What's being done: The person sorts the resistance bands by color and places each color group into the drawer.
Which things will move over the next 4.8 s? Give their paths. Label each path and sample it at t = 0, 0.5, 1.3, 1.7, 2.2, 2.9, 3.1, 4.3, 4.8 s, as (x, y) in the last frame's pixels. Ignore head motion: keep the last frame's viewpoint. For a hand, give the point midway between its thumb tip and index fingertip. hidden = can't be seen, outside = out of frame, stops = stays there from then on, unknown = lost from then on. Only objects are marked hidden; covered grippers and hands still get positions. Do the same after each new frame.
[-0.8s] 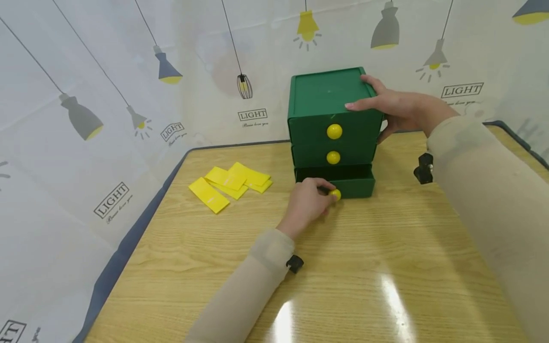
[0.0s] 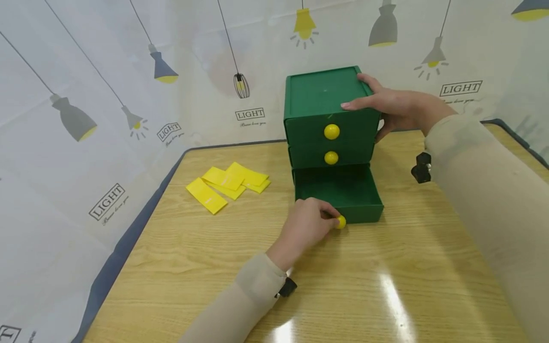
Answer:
yellow resistance band: (206, 196) (206, 196) (206, 196) (206, 196) (206, 196) (206, 196) (208, 196) (209, 162) (233, 158)
left hand: (337, 218) (334, 221) (333, 220) (316, 211) (212, 163) (196, 187) (196, 187) (203, 144) (227, 138)

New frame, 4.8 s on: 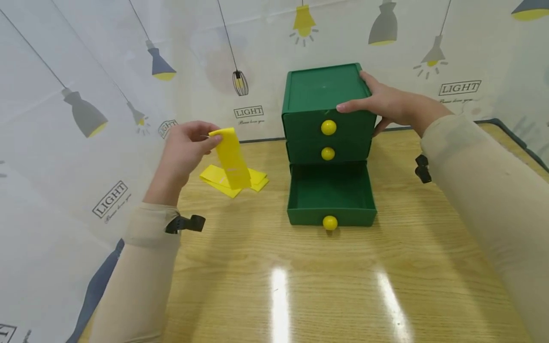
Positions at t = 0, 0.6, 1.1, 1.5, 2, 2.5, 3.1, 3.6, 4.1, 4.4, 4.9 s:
yellow resistance band: (232, 158) (267, 173) (297, 189) (298, 184) (307, 188) stops
left hand: (225, 136) (261, 149) (291, 161) (295, 164) (301, 171) (299, 167) (300, 166) (303, 171) (283, 165) (244, 160) (207, 166)

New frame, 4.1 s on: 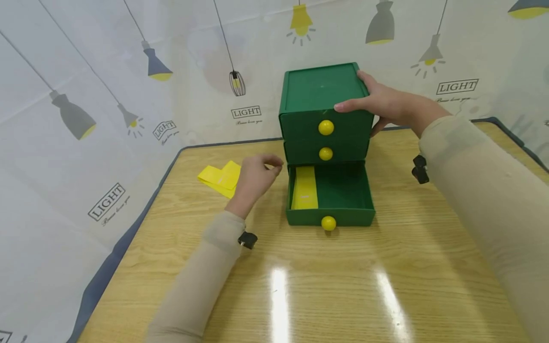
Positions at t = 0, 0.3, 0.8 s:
left hand: (281, 166) (242, 160) (205, 167)

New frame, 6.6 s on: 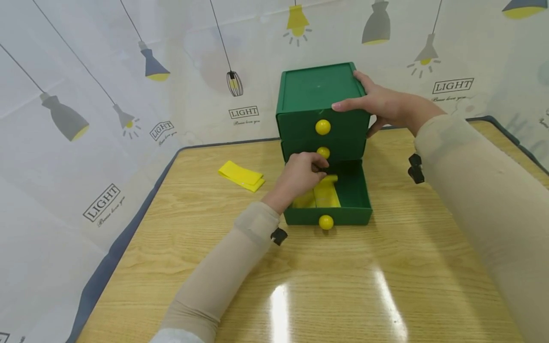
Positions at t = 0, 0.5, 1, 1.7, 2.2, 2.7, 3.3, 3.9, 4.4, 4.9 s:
yellow resistance band: (241, 176) (241, 176) (241, 176) (241, 176) (241, 176) (241, 176) (241, 176) (250, 180) (250, 178) (248, 162)
left hand: (325, 171) (322, 169) (316, 168) (276, 153) (225, 157) (220, 169) (226, 167) (226, 170) (225, 164) (228, 132)

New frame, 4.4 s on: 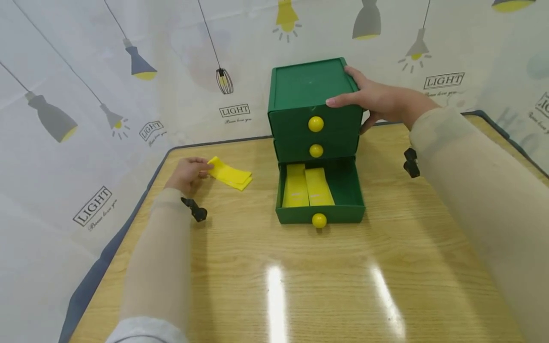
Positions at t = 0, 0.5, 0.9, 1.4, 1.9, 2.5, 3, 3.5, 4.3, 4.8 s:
yellow resistance band: (230, 174) (222, 149) (230, 146) (244, 150) (284, 164) (339, 198) (343, 189) stops
left hand: (216, 163) (218, 131) (226, 125) (248, 128) (288, 140) (339, 168) (341, 161) (337, 161) (338, 164) (339, 168)

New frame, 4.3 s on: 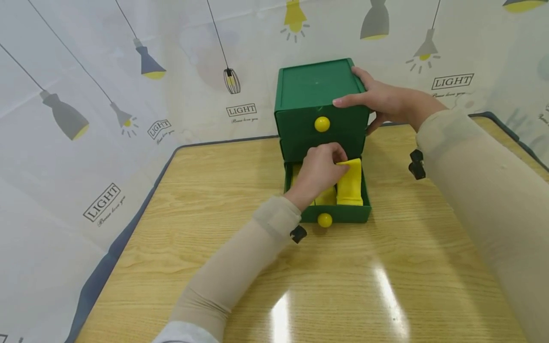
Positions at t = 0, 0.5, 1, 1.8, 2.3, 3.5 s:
green drawer with yellow knob: (327, 198) (327, 198) (327, 198) (327, 198) (327, 198) (327, 186)
left hand: (344, 164) (346, 168) (345, 169) (342, 168) (334, 187) (323, 202)

